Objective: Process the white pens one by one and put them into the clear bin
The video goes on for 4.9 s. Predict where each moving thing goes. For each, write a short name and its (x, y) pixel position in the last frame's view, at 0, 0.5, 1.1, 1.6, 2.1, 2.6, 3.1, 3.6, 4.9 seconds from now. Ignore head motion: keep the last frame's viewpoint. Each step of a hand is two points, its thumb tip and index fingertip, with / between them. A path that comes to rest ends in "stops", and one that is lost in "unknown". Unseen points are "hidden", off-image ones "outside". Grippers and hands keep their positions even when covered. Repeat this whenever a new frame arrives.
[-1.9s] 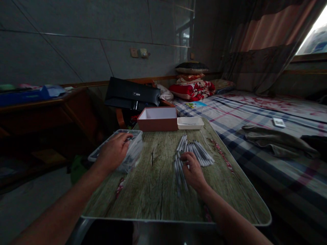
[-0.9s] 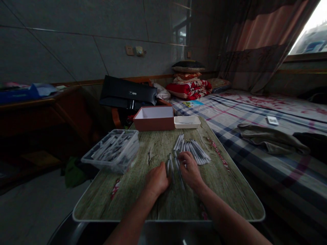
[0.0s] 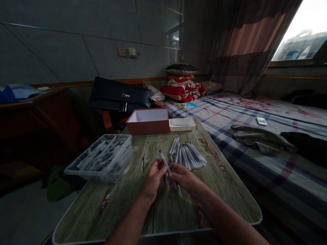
white pen: (166, 164) (156, 163) (156, 165) (157, 166) (158, 166) (155, 166) (151, 166) (152, 170) (151, 165)
left hand: (166, 165)/(165, 159) (164, 164)/(169, 169) (165, 166)/(169, 169) (166, 167)/(167, 168) (168, 170)/(172, 169) (164, 168)/(165, 168) (160, 165)/(160, 164) (160, 165)/(160, 161) (160, 165)/(163, 165)
right hand: (168, 173)/(167, 172) (166, 172)/(162, 175) (168, 172)/(167, 177) (167, 174)/(163, 178) (174, 177)/(173, 184) (167, 174)/(165, 183) (169, 171)/(171, 180) (171, 166)/(171, 173) (175, 163)/(175, 168)

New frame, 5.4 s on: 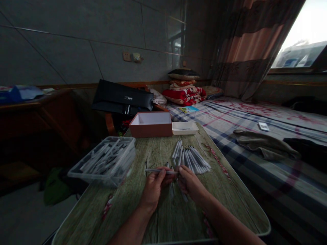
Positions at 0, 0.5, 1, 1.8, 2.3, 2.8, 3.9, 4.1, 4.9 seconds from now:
white pen: (161, 171) (161, 171) (159, 171) (147, 172) (165, 173) (164, 182) (164, 181) (160, 178) (115, 138)
left hand: (166, 170)/(168, 170) (166, 169)/(167, 170) (162, 168)/(165, 170) (146, 167)/(149, 167) (169, 174)/(169, 174) (169, 175)/(170, 176) (170, 177)/(171, 174) (166, 174)/(166, 173) (114, 143)/(115, 142)
right hand: (178, 169)/(177, 174) (178, 169)/(178, 178) (175, 172)/(178, 180) (177, 197)/(180, 200) (170, 180)/(172, 184) (179, 178)/(173, 175) (170, 191)/(161, 177) (173, 184)/(169, 171) (176, 182)/(170, 171)

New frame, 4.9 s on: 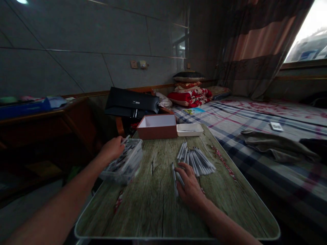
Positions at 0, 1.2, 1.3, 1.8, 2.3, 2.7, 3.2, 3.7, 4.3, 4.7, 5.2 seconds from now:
white pen: (180, 178) hidden hidden (174, 170) (168, 172) (166, 171) (163, 171) (169, 189) (166, 172) stops
left hand: (124, 144)/(125, 143) (154, 167)/(158, 162) (164, 174)/(167, 165) (177, 172)/(178, 168) (174, 172)/(179, 175) (172, 171)/(177, 176) (166, 168)/(170, 171) (175, 177)/(181, 181) (169, 170)/(172, 170) stops
right hand: (180, 182)/(174, 170) (182, 182)/(182, 182) (183, 180)/(183, 179) (176, 175)/(173, 174) (173, 180)/(169, 181) (171, 181)/(164, 179) (177, 173)/(176, 183) (182, 169)/(184, 180) (181, 169)/(183, 176) (180, 171)/(183, 179) (180, 173)/(181, 174)

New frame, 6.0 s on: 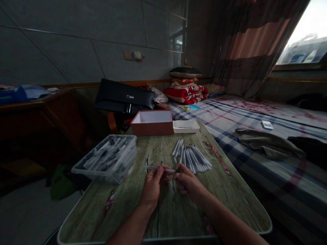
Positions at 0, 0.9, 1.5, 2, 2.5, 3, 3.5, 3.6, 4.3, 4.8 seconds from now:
white pen: (161, 169) (155, 169) (165, 171) (166, 179) (169, 181) (146, 168) (98, 133) (100, 134) hidden hidden
left hand: (164, 167)/(166, 168) (158, 166)/(160, 166) (169, 172)/(171, 171) (168, 173)/(172, 171) (172, 176)/(175, 174) (149, 164)/(150, 158) (104, 141)/(107, 136) (104, 142)/(106, 138) (127, 150)/(133, 144) (169, 172)/(163, 176)
right hand: (176, 172)/(177, 173) (172, 180)/(175, 185) (171, 183)/(174, 187) (188, 169)/(184, 164) (186, 166)/(176, 166) (180, 171)/(178, 166) (178, 176)/(175, 170) (178, 176)/(175, 170) (183, 172)/(182, 163) (186, 169)/(185, 161)

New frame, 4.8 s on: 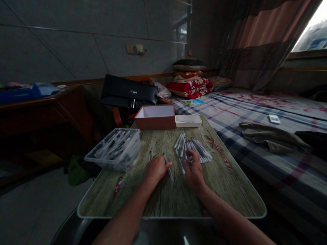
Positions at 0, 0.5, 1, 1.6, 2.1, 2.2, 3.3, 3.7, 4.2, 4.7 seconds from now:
white pen: (169, 168) (170, 159) (169, 155) (162, 157) (164, 156) (164, 157) (167, 172) (168, 164) (162, 159) (163, 158)
left hand: (171, 163)/(165, 166) (171, 158)/(171, 161) (172, 157)/(176, 161) (167, 160)/(171, 167) (169, 159)/(172, 164) (171, 160)/(173, 163) (173, 164)/(175, 164) (174, 165)/(179, 165) (168, 158)/(170, 159) (167, 157)/(168, 159)
right hand: (186, 160)/(186, 153) (179, 162)/(177, 160) (174, 165)/(176, 170) (170, 168)/(171, 171) (172, 167)/(173, 172) (172, 167)/(171, 173) (182, 154)/(182, 164) (183, 154)/(186, 165) (178, 159)/(181, 163) (177, 161)/(179, 162)

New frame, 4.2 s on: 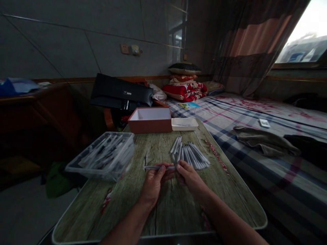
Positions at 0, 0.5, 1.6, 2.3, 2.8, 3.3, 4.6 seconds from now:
white pen: (159, 167) (160, 167) (159, 167) (154, 167) (149, 170) (162, 170) (164, 177)
left hand: (165, 166)/(167, 166) (164, 165)/(165, 166) (163, 165)/(166, 167) (155, 163)/(159, 166) (148, 162)/(152, 162) (165, 172)/(166, 166) (168, 172)/(169, 170)
right hand: (176, 166)/(179, 170) (175, 169)/(177, 169) (175, 167)/(176, 173) (177, 177)/(176, 173) (176, 202)/(178, 199) (171, 185)/(173, 186) (182, 166)/(177, 162)

